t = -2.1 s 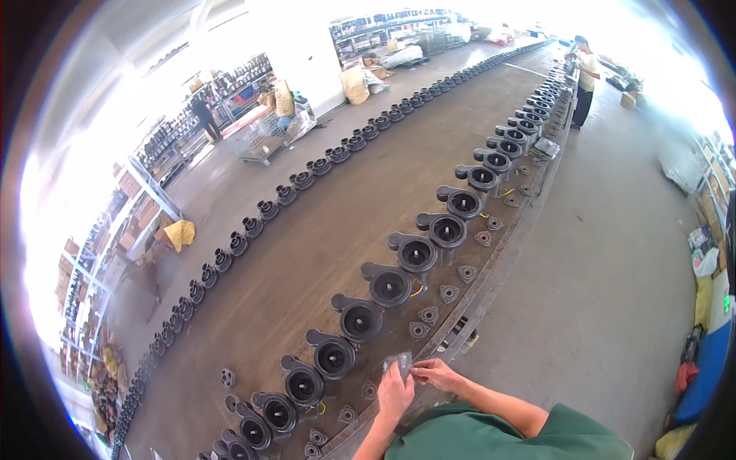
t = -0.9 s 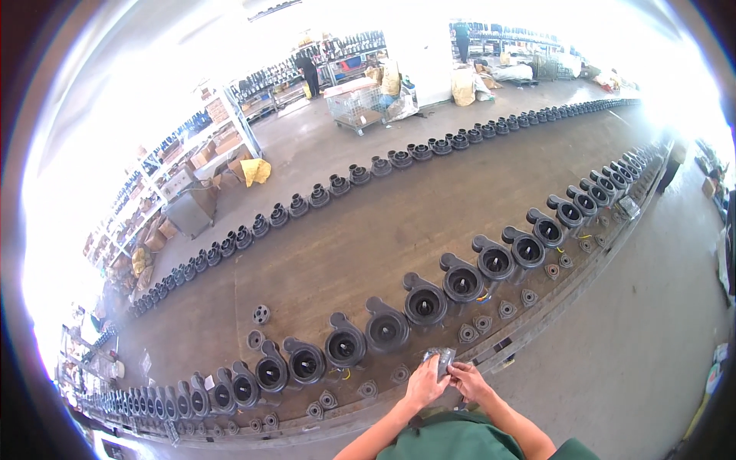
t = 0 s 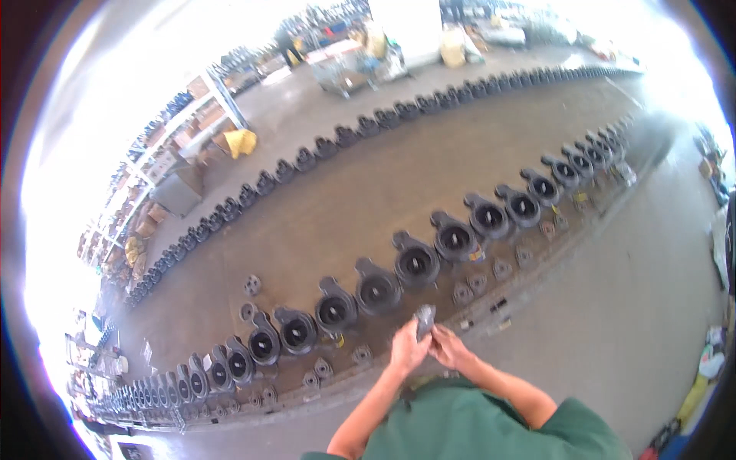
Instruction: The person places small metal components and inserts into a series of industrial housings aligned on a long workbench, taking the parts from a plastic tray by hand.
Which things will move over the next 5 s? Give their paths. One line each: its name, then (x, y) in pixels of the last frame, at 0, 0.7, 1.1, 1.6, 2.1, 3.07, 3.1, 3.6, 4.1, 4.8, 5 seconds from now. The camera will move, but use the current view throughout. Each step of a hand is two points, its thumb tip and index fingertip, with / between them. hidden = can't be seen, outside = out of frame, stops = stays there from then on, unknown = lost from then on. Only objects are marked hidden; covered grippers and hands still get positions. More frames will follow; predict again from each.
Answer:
clear plastic tray of metal parts: (424, 322) (420, 324) (419, 325) (420, 323) (418, 325) (440, 327) (441, 326) (437, 321) (439, 325) (433, 325) (433, 326)
clear plastic tray lid: (423, 321) (420, 322) (420, 323) (420, 321) (418, 323) (440, 325) (441, 324) (440, 319) (445, 323) (438, 324) (438, 325)
left hand: (430, 335)/(420, 321) (427, 336)/(420, 321) (422, 338)/(416, 320) (420, 339)/(417, 322) (417, 339)/(411, 319) (468, 345)/(468, 336) (467, 346)/(467, 337) (460, 337)/(459, 332) (460, 341)/(458, 339) stops
right hand: (433, 326)/(425, 327) (429, 327)/(421, 327) (429, 328)/(421, 329) (430, 328)/(421, 331) (422, 344)/(419, 331) (481, 362)/(470, 347) (480, 362)/(468, 348) (470, 357)/(462, 337) (463, 335)/(457, 334) (452, 339)/(453, 338) (454, 340)/(455, 338)

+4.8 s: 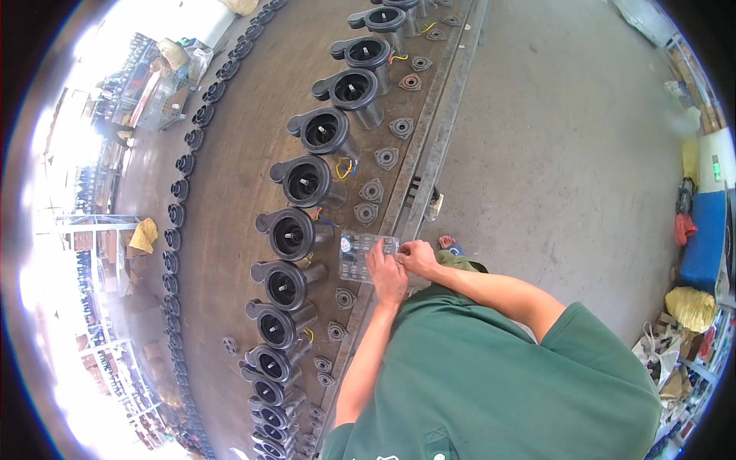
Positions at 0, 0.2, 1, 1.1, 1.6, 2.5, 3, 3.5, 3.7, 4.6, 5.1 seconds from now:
clear plastic tray lid: (368, 256) (370, 256) (373, 252) (372, 252) (362, 253) (358, 249) (348, 300) (206, 291) (228, 310) stops
left hand: (399, 261)/(393, 259) (399, 260)/(394, 258) (388, 258)/(386, 260) (387, 257)/(385, 259) (393, 255)/(385, 251) (340, 260)/(336, 260) (309, 334)/(311, 335) (220, 379)/(219, 373) (280, 435)/(271, 432) (346, 453)/(326, 455) outside
right hand: (396, 255)/(399, 252) (399, 254)/(401, 250) (412, 267)/(403, 259) (412, 272)/(397, 267) (375, 280)/(361, 270) (365, 271)/(349, 259) (367, 270)/(345, 258) (372, 236)/(368, 234) (362, 238)/(362, 236) (374, 234)/(375, 229) (380, 238)/(379, 233)

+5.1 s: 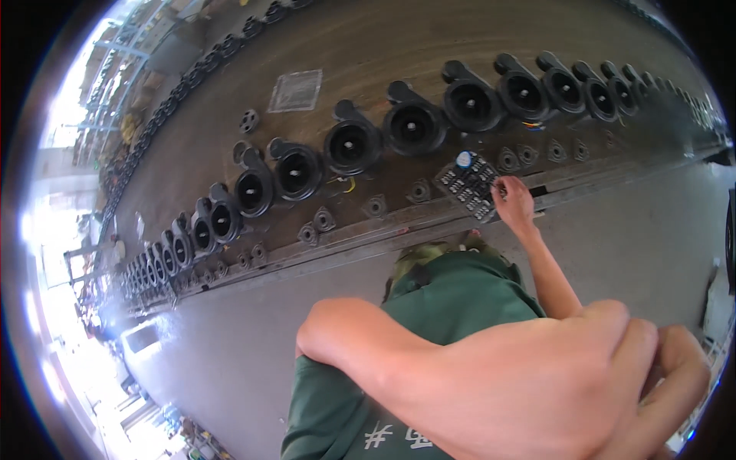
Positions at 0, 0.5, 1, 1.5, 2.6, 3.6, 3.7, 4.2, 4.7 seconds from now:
left hand: (645, 402)/(658, 391) (423, 236)/(415, 234) (440, 244)/(433, 239) (438, 245)/(431, 239) (469, 238)/(469, 224) (467, 237)/(464, 226) (466, 237)/(464, 227) (474, 211)/(474, 215) (470, 197)/(475, 204)
right hand: (497, 188)/(500, 185) (493, 192)/(498, 185) (487, 195)/(492, 183) (506, 196)/(512, 189) (501, 200)/(503, 191) (480, 196)/(487, 187) (481, 195)/(488, 187) (481, 194)/(489, 186) (498, 202)/(506, 194)

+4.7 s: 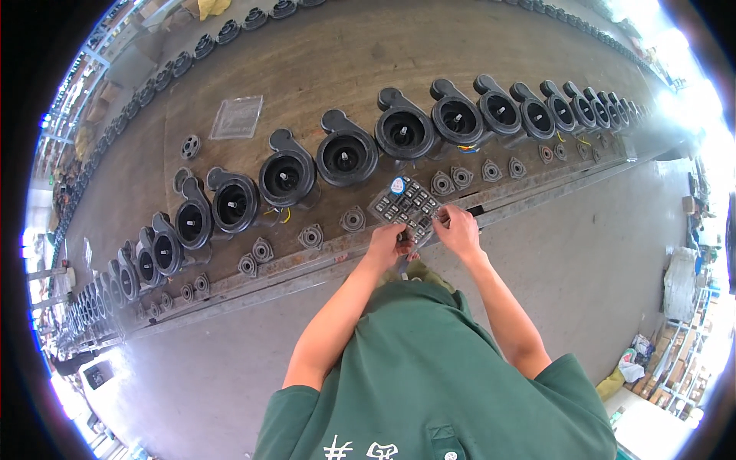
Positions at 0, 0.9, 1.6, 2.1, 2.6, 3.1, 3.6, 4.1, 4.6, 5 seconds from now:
handful of small metal seals: (403, 239) (395, 251) (402, 239) (399, 237) (362, 243) (320, 234) (309, 237) (297, 231) (283, 258) (288, 253)
small metal ring seal: hidden hidden hidden hidden (371, 220) (352, 155) (339, 160) stops
small metal ring seal: hidden hidden hidden hidden hidden hidden hidden (298, 213) (289, 171) (287, 176)
left hand: (402, 222)/(408, 229) (395, 237)/(402, 237) (398, 224)/(407, 231) (392, 229)/(404, 223) (352, 236)/(363, 228) (308, 222)/(326, 218) (300, 226)/(316, 218) (289, 229)/(298, 218) (276, 258)/(279, 251) (279, 252)/(284, 244)
right hand: (430, 224)/(438, 217) (426, 223)/(427, 220) (422, 226)/(432, 213) (405, 247)/(409, 222) (374, 217)/(376, 210) (353, 153)/(360, 145) (318, 234)/(308, 216) (300, 211)/(297, 198) (284, 166)/(289, 165) (285, 169)/(292, 164)

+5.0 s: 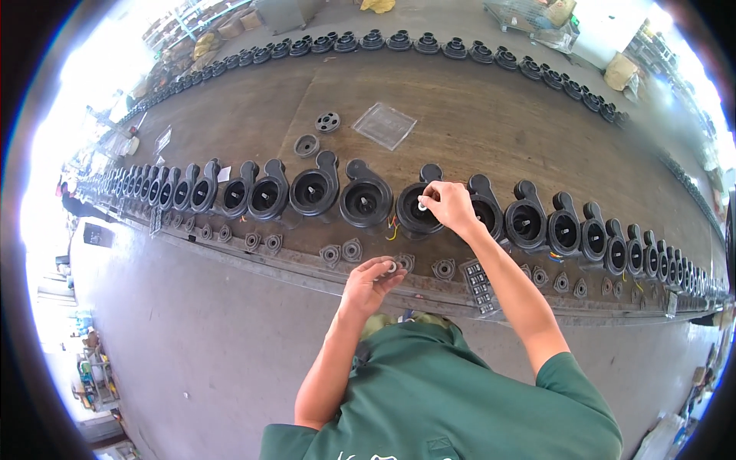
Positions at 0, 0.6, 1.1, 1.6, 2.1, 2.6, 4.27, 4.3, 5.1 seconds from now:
handful of small metal seals: (390, 268) (311, 209) (297, 214) (280, 221) (257, 230) (225, 222) (174, 224) stops
small metal ring seal: hidden hidden hidden hidden (263, 228) (279, 200) (253, 196) stops
left hand: (384, 263)/(390, 259) (310, 203)/(315, 201) (321, 188)/(323, 190) (275, 203)/(297, 209) (254, 225)/(268, 221) (223, 214)/(233, 213) (173, 212)/(183, 214) stops
right hand: (423, 199)/(428, 198) (366, 195)/(374, 195) (388, 217)/(395, 218) (303, 232)/(308, 215) (264, 235)/(264, 220) (281, 195)/(287, 191) (208, 201)/(212, 191) (208, 201)/(211, 191) (187, 193)/(191, 191)

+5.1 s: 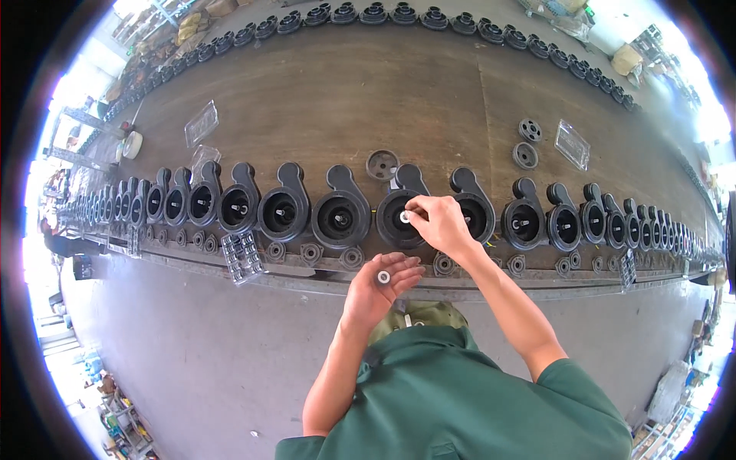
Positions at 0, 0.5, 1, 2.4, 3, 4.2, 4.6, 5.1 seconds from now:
small metal ring seal: hidden (340, 267) (347, 219) hidden hidden hidden hidden hidden
left hand: (376, 255)/(403, 257) (323, 238)/(359, 241) (314, 277)/(318, 264) (280, 282)/(288, 284) (458, 292)/(455, 304) (651, 333)/(650, 336) (667, 304)/(666, 307) (690, 278)/(690, 280)
right hand: (410, 215)/(411, 210) (347, 277)/(341, 256) (348, 227)/(354, 213) (311, 226)/(316, 222) (495, 358)/(500, 359) (579, 368)/(574, 370) (636, 350)/(634, 351) (679, 285)/(677, 287)

